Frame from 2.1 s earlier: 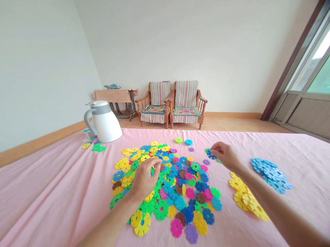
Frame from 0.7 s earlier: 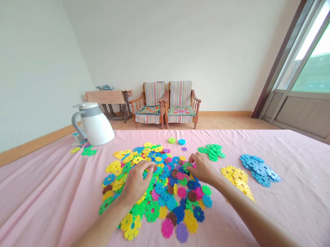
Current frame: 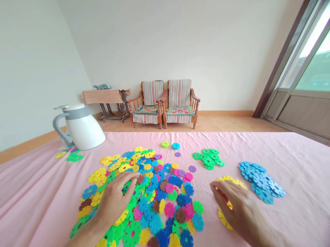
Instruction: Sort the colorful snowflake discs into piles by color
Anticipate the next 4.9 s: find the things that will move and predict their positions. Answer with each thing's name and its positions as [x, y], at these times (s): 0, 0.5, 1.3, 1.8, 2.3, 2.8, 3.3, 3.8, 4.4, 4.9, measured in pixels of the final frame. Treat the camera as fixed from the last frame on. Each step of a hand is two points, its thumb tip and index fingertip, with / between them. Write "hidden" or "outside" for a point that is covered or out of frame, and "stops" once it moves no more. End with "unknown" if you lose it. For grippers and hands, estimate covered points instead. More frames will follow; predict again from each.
blue snowflake disc: hidden hidden hidden hidden hidden hidden [187, 197] [262, 173] hidden hidden
left hand: [136, 181]/[139, 177] [142, 184]/[145, 180] outside/[203, 240] [158, 195]/[157, 173] [165, 196]/[171, 186] [148, 182]/[152, 176] [151, 184]/[154, 180] [151, 183]/[155, 180] stops
right hand: [216, 189]/[213, 190] [212, 227]/[210, 237] [212, 227]/[215, 242] [213, 225]/[216, 240] [213, 228]/[217, 244] [183, 215]/[180, 208] [196, 198]/[195, 199] [266, 168]/[261, 167] [182, 184]/[172, 177] [185, 188]/[177, 191]

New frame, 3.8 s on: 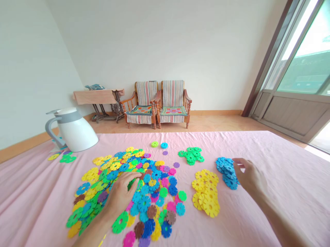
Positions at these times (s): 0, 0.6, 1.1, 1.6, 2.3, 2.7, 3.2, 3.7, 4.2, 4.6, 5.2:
blue snowflake disc: hidden hidden [161, 183] [235, 170] hidden hidden hidden hidden hidden hidden hidden
blue snowflake disc: hidden hidden hidden hidden hidden [158, 188] [227, 167] hidden hidden hidden hidden
left hand: [139, 179]/[142, 177] [138, 180]/[142, 178] [138, 180]/[143, 178] [138, 180]/[143, 179] [138, 180]/[143, 178] [138, 180]/[142, 178] [138, 181]/[143, 178] [153, 187]/[154, 173] [154, 176]/[158, 172] [153, 173]/[156, 168] [150, 176]/[149, 174]
right hand: [235, 163]/[232, 162] [165, 179]/[158, 173] [167, 182]/[161, 184] [227, 166]/[225, 162] [156, 196]/[155, 192] [162, 186]/[157, 185] [224, 166]/[221, 165] [209, 174]/[206, 173] [208, 175]/[205, 174] [202, 178]/[198, 178] [201, 180]/[197, 182]

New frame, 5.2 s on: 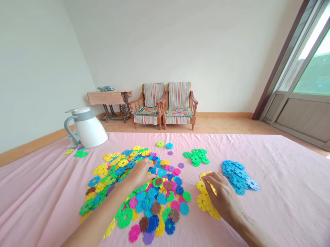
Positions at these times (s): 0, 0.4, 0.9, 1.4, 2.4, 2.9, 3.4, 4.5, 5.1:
blue snowflake disc: [153, 169] [153, 167] [191, 191] [239, 174] hidden hidden hidden hidden hidden
left hand: [155, 174]/[155, 172] [151, 164]/[153, 169] [186, 186]/[188, 190] [162, 175]/[162, 172] [167, 140]/[165, 140] [167, 142]/[165, 141] [167, 146]/[165, 144] [165, 148]/[168, 142] [157, 161]/[161, 160]
right hand: [206, 181]/[202, 183] [205, 182]/[201, 184] [196, 189]/[194, 189] [235, 169]/[233, 165] [205, 188]/[198, 185] [205, 186]/[199, 184] [203, 189]/[197, 187] unknown

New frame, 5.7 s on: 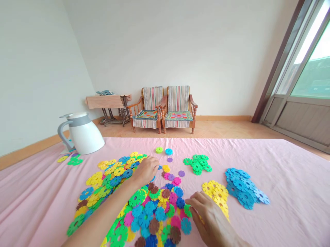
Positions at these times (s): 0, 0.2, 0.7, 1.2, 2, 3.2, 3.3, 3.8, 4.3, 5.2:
blue snowflake disc: [159, 167] [168, 177] [195, 196] [251, 180] hidden hidden hidden hidden hidden hidden
yellow snowflake disc: hidden hidden hidden hidden hidden [210, 207] [225, 236] stops
left hand: [159, 167]/[162, 170] [164, 174]/[165, 179] [178, 199]/[180, 201] [155, 186]/[158, 188] [151, 179]/[156, 175] [201, 202]/[207, 199] [197, 200]/[203, 196] [155, 192]/[160, 189] [158, 177]/[160, 182] [148, 159]/[151, 157]
right hand: [193, 206]/[186, 211] [193, 202]/[186, 200] [201, 190]/[199, 195] [244, 175]/[241, 174] [228, 180]/[225, 179] [221, 183]/[218, 185] [221, 183]/[218, 184] [220, 184]/[217, 185] [219, 185]/[214, 185] [246, 174]/[245, 172]

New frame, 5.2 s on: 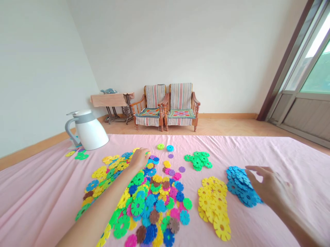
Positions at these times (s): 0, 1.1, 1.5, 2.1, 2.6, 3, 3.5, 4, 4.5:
yellow snowflake disc: hidden [157, 166] [156, 165] [171, 169] [208, 184] hidden hidden hidden hidden
yellow snowflake disc: hidden hidden hidden hidden [157, 178] [157, 179] [180, 182] [208, 185] hidden
left hand: [149, 155]/[153, 153] [156, 167]/[158, 163] [155, 168]/[158, 163] [168, 168]/[169, 170] [189, 185]/[194, 184] [156, 184]/[160, 179] [180, 183]/[181, 185] [170, 186]/[176, 183] [150, 179]/[154, 182]
right hand: [246, 171]/[246, 169] [236, 174]/[233, 174] [235, 174]/[232, 175] [230, 176]/[228, 179] [224, 179]/[223, 184] [223, 179]/[222, 184] [225, 179]/[222, 184] [224, 180]/[222, 184] [223, 181]/[220, 184]

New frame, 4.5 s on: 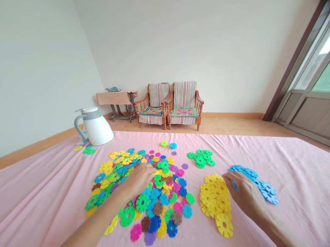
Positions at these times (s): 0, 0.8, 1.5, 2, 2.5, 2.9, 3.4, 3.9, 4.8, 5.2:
pile of mixed-color snowflake discs: [140, 192] [140, 192] [140, 192] [140, 192] [140, 192] [140, 192] [140, 192] [140, 191] [145, 192] [147, 193]
yellow snowflake disc: [155, 174] [203, 185] [203, 185] [203, 185] [203, 185] [203, 185] hidden hidden hidden hidden
yellow snowflake disc: hidden hidden hidden hidden hidden [164, 175] [200, 190] [200, 185] stops
left hand: [154, 174]/[157, 177] [182, 186]/[187, 190] [158, 184]/[162, 183] [154, 177]/[161, 177] [169, 188]/[169, 182] [161, 175]/[166, 174] [196, 189]/[200, 186] [153, 184]/[153, 164] [151, 185]/[150, 162] [116, 226]/[122, 187]
right hand: [225, 179]/[223, 182] [221, 180]/[215, 178] [222, 181]/[218, 179] [221, 181]/[218, 179] [221, 181]/[218, 180] [221, 180]/[218, 180] [222, 179]/[217, 178] [223, 179]/[218, 179] [221, 181]/[218, 181] [221, 182]/[218, 182]

